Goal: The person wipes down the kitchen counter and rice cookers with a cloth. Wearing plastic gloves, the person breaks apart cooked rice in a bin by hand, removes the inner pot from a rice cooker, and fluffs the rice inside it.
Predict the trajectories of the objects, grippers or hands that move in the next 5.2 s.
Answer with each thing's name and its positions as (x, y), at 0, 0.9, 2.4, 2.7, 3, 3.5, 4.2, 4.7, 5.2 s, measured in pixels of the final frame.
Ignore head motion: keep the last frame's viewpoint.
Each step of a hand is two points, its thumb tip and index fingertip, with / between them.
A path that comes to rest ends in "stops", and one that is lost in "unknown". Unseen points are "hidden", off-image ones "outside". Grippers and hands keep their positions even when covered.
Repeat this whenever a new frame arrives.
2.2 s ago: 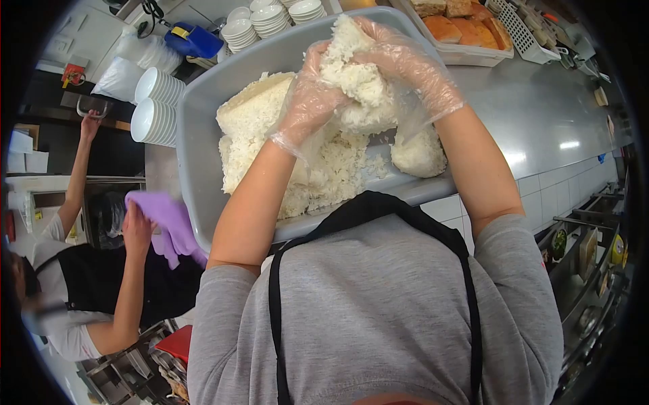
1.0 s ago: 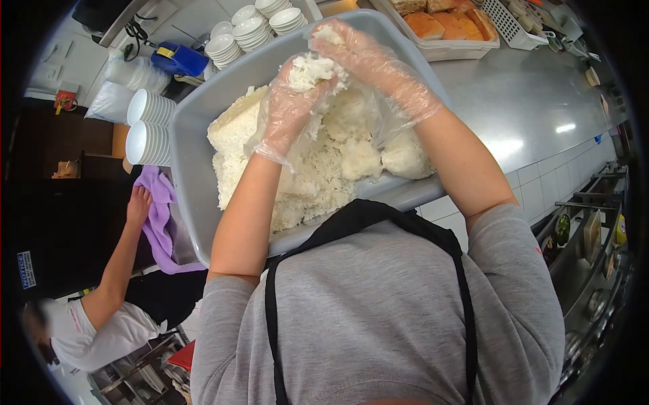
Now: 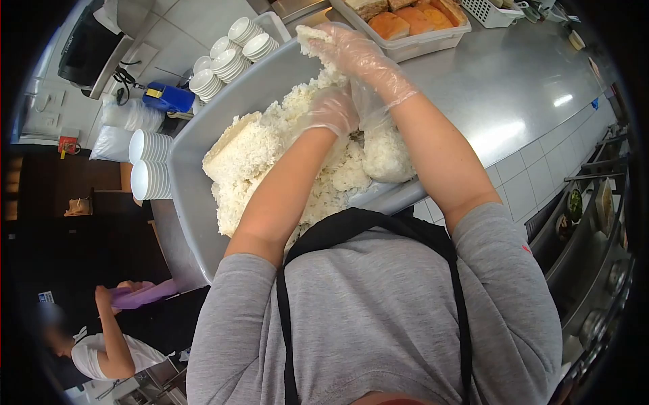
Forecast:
loose crumbled white rice: (330, 167) (307, 175) (318, 154) (320, 143) (327, 151) (300, 170) (310, 168) (305, 172) (305, 172)
left hand: (351, 119)/(345, 96) (287, 106)/(261, 92) (329, 146)/(321, 111) (363, 133)/(366, 107) (353, 120)/(353, 103) (260, 96)/(256, 97) (286, 109)/(277, 95) (378, 179)/(400, 147) (384, 167)/(406, 157)
right hand: (306, 50)/(315, 30) (288, 124)/(263, 85) (295, 73)/(302, 47) (322, 90)/(300, 63) (324, 80)/(306, 55) (273, 135)/(262, 96) (293, 92)/(284, 65) (328, 93)/(302, 65) (311, 94)/(300, 65)

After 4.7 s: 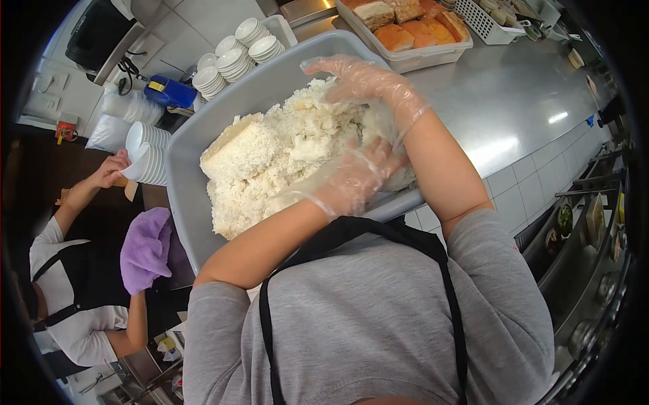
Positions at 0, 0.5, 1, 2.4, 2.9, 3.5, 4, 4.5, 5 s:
round ball of cooked rice: (393, 167) (389, 164) (276, 92) (285, 101) (298, 108) (290, 97) hidden hidden hidden
loose crumbled white rice: (319, 142) (319, 142) (319, 142) (319, 142) (319, 142) (319, 142) (321, 156) (328, 149) (323, 150)
left hand: (376, 186)/(398, 156) (382, 175)/(403, 166) (295, 113)/(256, 86) (261, 101)/(259, 95) (259, 95)/(261, 93) (281, 112)/(275, 87) (313, 160)/(321, 130) (315, 147)/(324, 130) (316, 128)/(297, 106)
right hand: (332, 99)/(309, 70) (316, 98)/(307, 70) (303, 112)/(290, 63) (276, 121)/(270, 95) (278, 104)/(283, 86) (289, 88)/(280, 76) (304, 86)/(305, 58) (310, 63)/(312, 52) (371, 158)/(362, 136)

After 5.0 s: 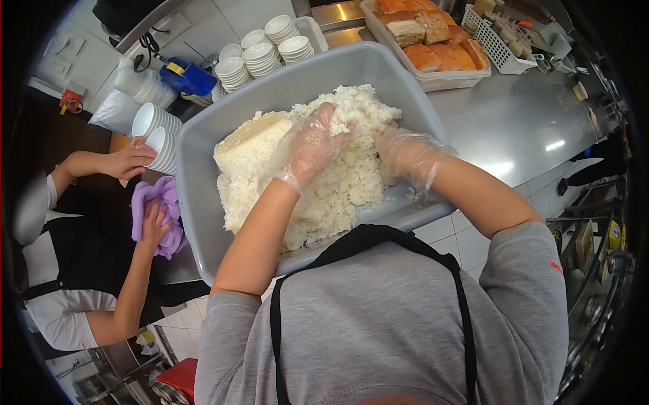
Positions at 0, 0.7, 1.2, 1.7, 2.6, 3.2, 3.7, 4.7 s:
large slab of cooked rice: hidden hidden hidden hidden hidden hidden (270, 222) (282, 177)
loose crumbled white rice: (350, 157) (348, 181) (350, 172) (353, 146) (356, 149) (333, 151) stops
left hand: (349, 134)/(332, 111) (317, 93)/(328, 95) (304, 84)/(317, 87) (368, 158)/(373, 145) (364, 186)/(369, 150) (270, 164)/(270, 117) (227, 202)/(222, 163) (259, 183)/(246, 155)
right hand: (393, 171)/(386, 148) (318, 122)/(302, 78) (314, 99)/(312, 76) (349, 94)/(349, 64) (345, 105)/(352, 90) (293, 163)/(279, 114) (257, 197)/(243, 158) (275, 134)/(276, 122)

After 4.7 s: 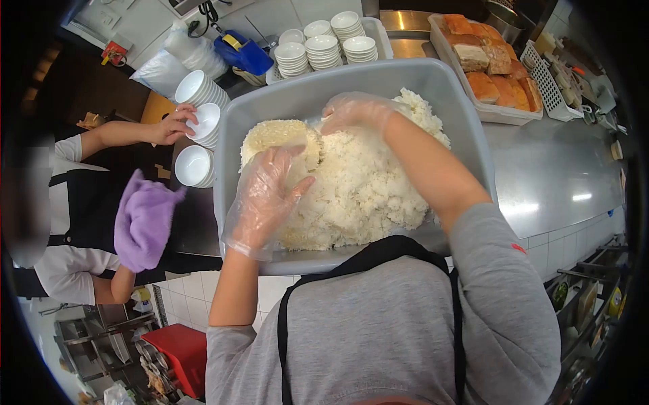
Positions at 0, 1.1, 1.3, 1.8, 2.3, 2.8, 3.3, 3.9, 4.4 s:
large slab of cooked rice: (330, 177) (375, 144) (387, 112) (375, 132) (378, 132) (370, 136) (383, 119) (379, 125) (379, 125)
loose crumbled white rice: (401, 172) (401, 172) (401, 172) (404, 205) (402, 204) (408, 206) (416, 205) (419, 196) (405, 199)
left hand: (309, 181)/(301, 150) (379, 178)/(375, 121) (389, 141)/(367, 97) (362, 226)/(350, 202) (334, 229)/(319, 213) (361, 251)/(362, 225) (417, 200)/(393, 163) (396, 201)/(389, 179) (367, 189)/(365, 182)
right hand: (329, 132)/(331, 119) (397, 162)/(386, 107) (405, 132)/(402, 83) (386, 125)/(400, 95) (393, 127)/(405, 96) (386, 143)/(396, 101) (402, 115)/(414, 88) (428, 219)/(419, 178) (385, 216)/(375, 205)

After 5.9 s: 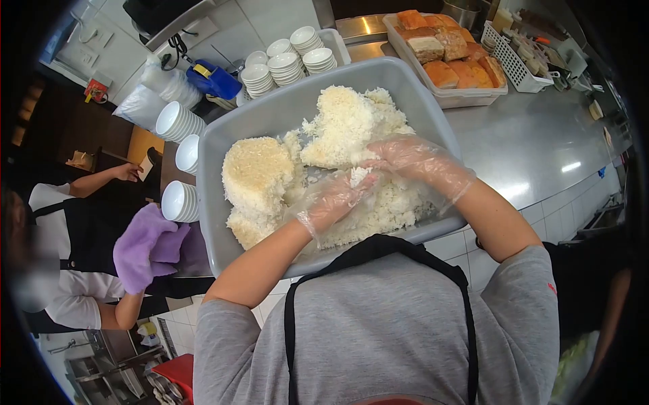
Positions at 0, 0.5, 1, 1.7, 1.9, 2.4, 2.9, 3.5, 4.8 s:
large slab of cooked rice: (340, 129) (343, 127) (338, 130) (292, 214) (293, 215) (295, 210) (296, 210) (299, 208) (311, 217)
loose crumbled white rice: (385, 187) (368, 195) (368, 195) (368, 195) (368, 195) (366, 163) (374, 179) (374, 159) (377, 180)
left hand: (377, 186)/(361, 170) (326, 155)/(306, 150) (318, 156)/(303, 149) (269, 250)/(260, 228) (277, 247)/(265, 221) (301, 231)/(296, 189) (301, 234)/(294, 192) (305, 231)/(298, 188) (312, 200)/(303, 159)
right hand: (373, 165)/(372, 149) (345, 113)/(353, 100) (346, 137)/(349, 94) (310, 211)/(307, 173) (310, 201)/(292, 167) (295, 151)/(290, 144) (359, 151)/(350, 136) (289, 168)/(278, 150) (376, 141)/(366, 125)

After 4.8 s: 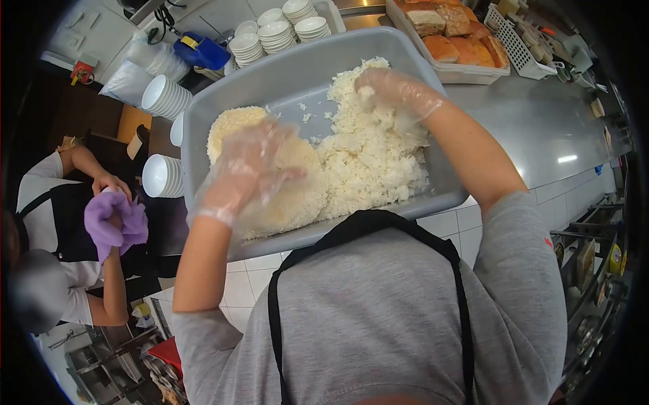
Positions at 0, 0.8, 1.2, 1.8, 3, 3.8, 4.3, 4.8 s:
loose crumbled white rice: (370, 152) (383, 141) (382, 144) (385, 146) (367, 148) (376, 145) (376, 150) (373, 137)
left hand: (300, 170)/(290, 127) (373, 96)/(371, 87) (366, 114)/(368, 90) (361, 157)/(365, 117) (344, 63)/(335, 51) (350, 177)/(363, 130) (344, 138)/(360, 114) (345, 78)/(333, 63)
right hand: (370, 111)/(359, 95) (376, 37)/(378, 37) (373, 49)/(368, 37) (368, 86)/(364, 60) (380, 121)/(360, 101) (363, 88)/(354, 51) (363, 80)/(360, 53) (369, 164)/(352, 148)

